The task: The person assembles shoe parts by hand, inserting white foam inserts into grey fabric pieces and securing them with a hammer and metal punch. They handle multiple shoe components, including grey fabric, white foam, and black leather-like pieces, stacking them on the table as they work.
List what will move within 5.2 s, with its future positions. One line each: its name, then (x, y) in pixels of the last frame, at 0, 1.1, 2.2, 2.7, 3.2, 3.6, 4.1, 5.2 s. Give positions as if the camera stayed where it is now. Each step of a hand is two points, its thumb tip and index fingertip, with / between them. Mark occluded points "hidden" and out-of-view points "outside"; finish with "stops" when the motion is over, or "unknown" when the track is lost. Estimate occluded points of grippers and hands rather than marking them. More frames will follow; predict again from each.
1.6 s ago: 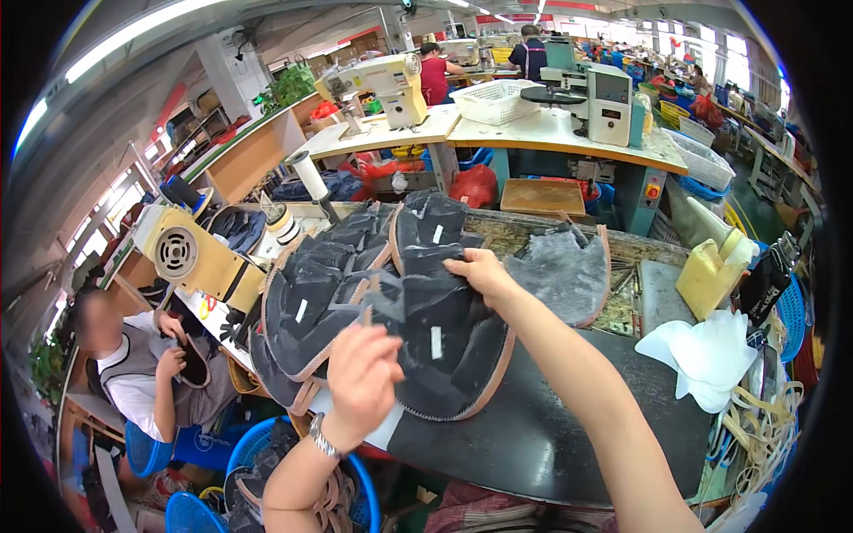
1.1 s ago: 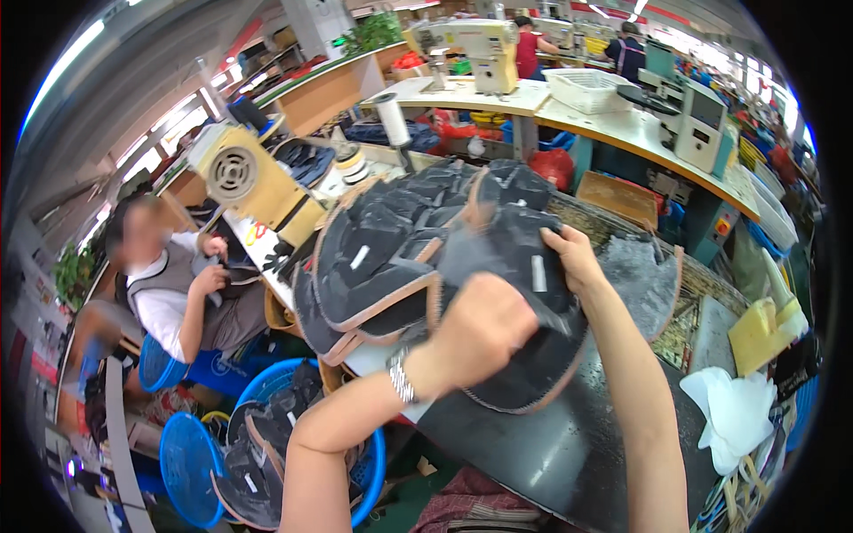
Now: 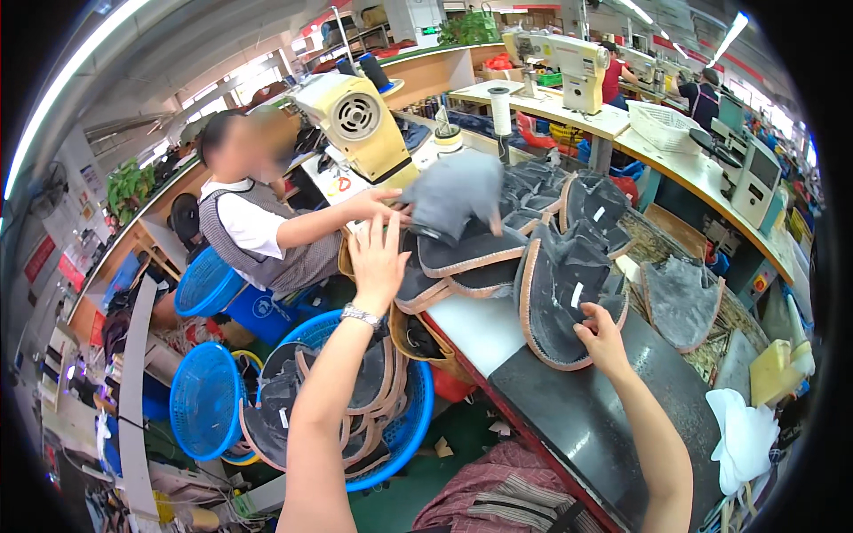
grey fur-lined shoe upper: (453, 193) (518, 177) (595, 467) (630, 465) (626, 452) (626, 452) (603, 478) (617, 468)
left hand: (405, 255)/(394, 215) (510, 178)/(505, 159) (600, 439)/(626, 431) (627, 427)/(632, 422) (636, 436)/(636, 426) (637, 435)/(635, 429) (630, 433)/(633, 427) (606, 429)/(619, 429)
right hand: (577, 328)/(584, 306) (609, 341)/(608, 329) (641, 488)/(653, 456) (705, 423)/(700, 410) (656, 451)/(655, 444) (657, 443)/(661, 428) (656, 453)/(656, 437) (639, 453)/(643, 439)

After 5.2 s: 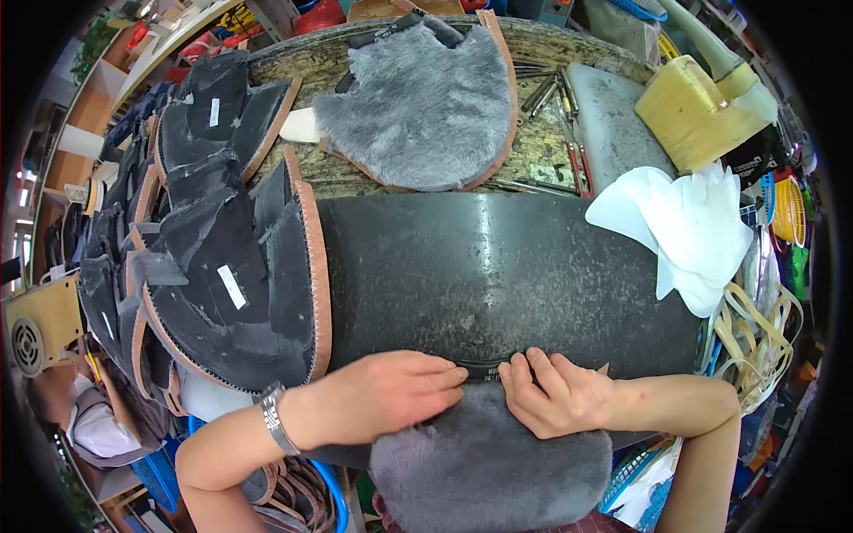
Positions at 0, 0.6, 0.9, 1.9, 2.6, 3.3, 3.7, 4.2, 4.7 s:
grey fur-lined shoe upper: (488, 456) (487, 463) (497, 460) (499, 459) (497, 425) (491, 407) (490, 408) (493, 398) (503, 300)
left hand: (430, 416)/(455, 393) (417, 411)/(453, 381) (478, 453)/(493, 399) (477, 407)/(495, 385) (486, 329)/(498, 319) (516, 371)/(508, 323) (518, 450)/(537, 377) (477, 440)/(510, 389) (215, 234)/(159, 195)
right hand: (521, 381)/(512, 366) (523, 383)/(511, 362) (526, 394)/(518, 371) (560, 407)/(533, 377) (577, 444)/(551, 431) (568, 433)/(532, 420) (569, 434)/(548, 402) (530, 464)/(493, 460) (588, 383)/(596, 375)

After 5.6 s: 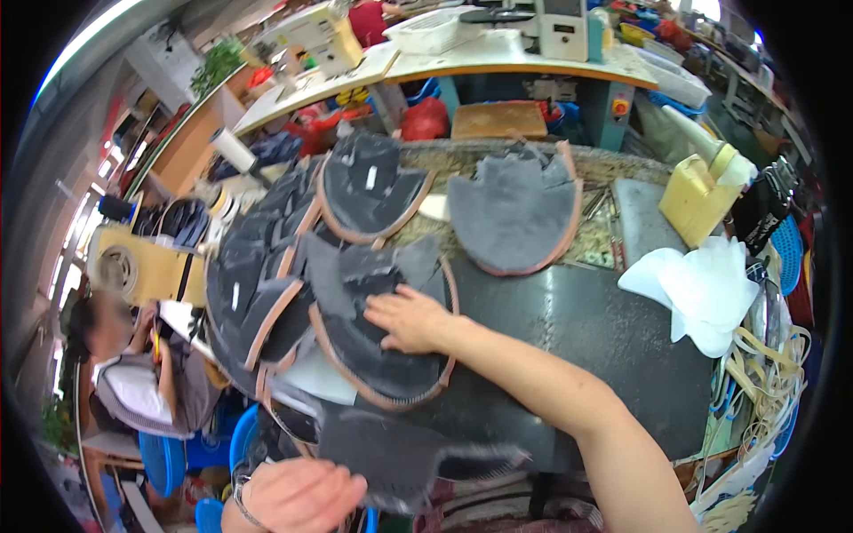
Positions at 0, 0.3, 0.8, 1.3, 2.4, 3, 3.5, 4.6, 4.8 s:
black shoe upper with tan trim: (393, 456) (486, 494) (599, 454) (603, 460) (599, 447) (603, 447) (599, 444) (603, 454) (596, 448)
metal hammer with wooden handle: hidden hidden hidden (775, 364) (652, 434) (652, 422) (646, 426) (662, 404) (679, 419)
left hand: (350, 479)/(362, 478) (387, 464)/(394, 451) (564, 424)/(560, 410) (577, 420)/(579, 402) (584, 404)/(588, 398) (574, 425)/(576, 410) (571, 423)/(584, 408) (585, 439)/(590, 415) (606, 408)/(611, 397)
right hand: (390, 342)/(376, 308) (423, 388)/(384, 372) (735, 401)/(739, 389) (765, 368)/(767, 357) (633, 446)/(634, 420) (635, 430)/(639, 409) (628, 435)/(633, 415) (636, 411)/(642, 399) (637, 436)/(643, 427)

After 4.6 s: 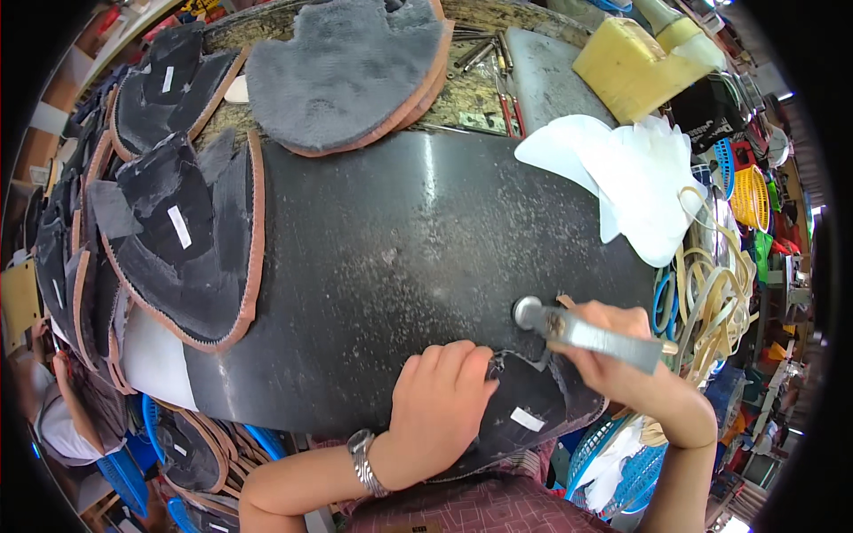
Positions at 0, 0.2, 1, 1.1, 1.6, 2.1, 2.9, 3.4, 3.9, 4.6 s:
black shoe upper with tan trim: (517, 406) (505, 412) (461, 425) (459, 427) (460, 431) (459, 432) (432, 437) (424, 441) (430, 430) (450, 418)
metal hammer with wooden handle: (597, 338) (624, 361) (569, 408) (571, 404) (571, 386) (563, 397) (528, 423) (512, 413) (524, 385) (521, 370)
left hand: (487, 387)/(488, 355) (511, 357)/(518, 338) (450, 382)/(469, 362) (449, 385)/(468, 363) (458, 378)/(465, 362) (440, 387)/(449, 368) (391, 407)/(413, 382) (381, 400)/(397, 380) (403, 381)/(403, 370) (409, 388)/(411, 368)
right hand: (559, 347)/(566, 331) (565, 385)/(571, 369) (545, 414)/(547, 383) (549, 410)/(549, 380) (550, 395)/(551, 366) (539, 403)/(540, 373) (510, 423)/(512, 401) (499, 423)/(488, 392) (497, 403)/(485, 369) (499, 389)/(483, 353)

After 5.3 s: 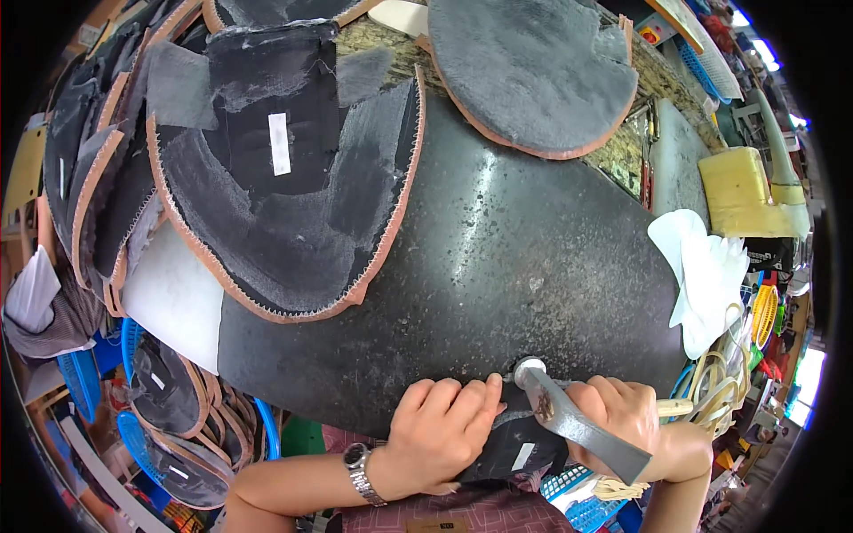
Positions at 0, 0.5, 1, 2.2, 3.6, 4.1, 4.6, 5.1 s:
black shoe upper with tan trim: (513, 442) (522, 441) (522, 450) (578, 407) stops
metal hammer with wooden handle: (592, 421) (595, 421) (583, 428) (646, 404) stops
white adhesive tape strip: hidden hidden hidden (744, 372) (685, 448) (652, 374) (581, 372) (597, 385)
left hand: (492, 409)/(496, 388) (490, 415)/(501, 391) (494, 412)/(501, 393) (537, 246)/(551, 217) (553, 530)/(572, 519) (672, 447)/(668, 436) (678, 278)/(697, 305) (605, 401)/(649, 382)
right hand: (567, 426)/(577, 403) (576, 428)/(577, 396) (574, 431)/(573, 406) (736, 409)/(749, 404) unknown

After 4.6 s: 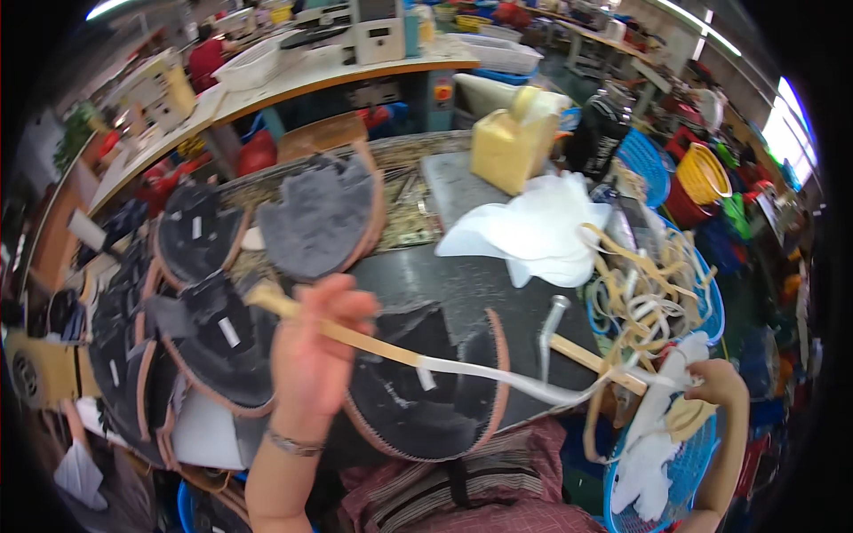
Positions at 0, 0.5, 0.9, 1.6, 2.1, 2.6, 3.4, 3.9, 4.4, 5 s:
black shoe upper with tan trim: (424, 382) (424, 382) (424, 382) (434, 425) (431, 422) (425, 417) (431, 419) (413, 365) (407, 361) (407, 361)
white adhesive tape strip: (446, 365) (462, 368) (416, 372) (443, 383) (407, 373) (422, 365) (466, 356) (426, 327) (389, 299) (389, 299)
tan tape backing strip: hidden hidden hidden (511, 336) (533, 337) (507, 331) (508, 336) (557, 298) (527, 289) (527, 289)
white foam toe insert: (526, 233) (526, 233) (526, 233) (526, 233) (526, 233) (526, 233) (526, 233) (526, 233) (517, 237) (428, 400)
left hand: (305, 292)/(351, 286) (355, 352)/(407, 332) (321, 357)/(364, 344) (418, 389)/(418, 364) (409, 388)/(413, 363) (400, 374)/(401, 367) (446, 371)/(447, 364) (419, 321)/(425, 295) (512, 279)/(507, 250) (396, 402)/(375, 341)
right hand: (680, 401)/(687, 369) (462, 349)/(426, 337) (474, 385)/(465, 398) (475, 399)/(458, 391) (421, 381)/(420, 384) (469, 381)/(470, 378) (505, 369)/(510, 364) (611, 274)/(617, 263) (528, 223)/(532, 212) (472, 378)/(465, 367)

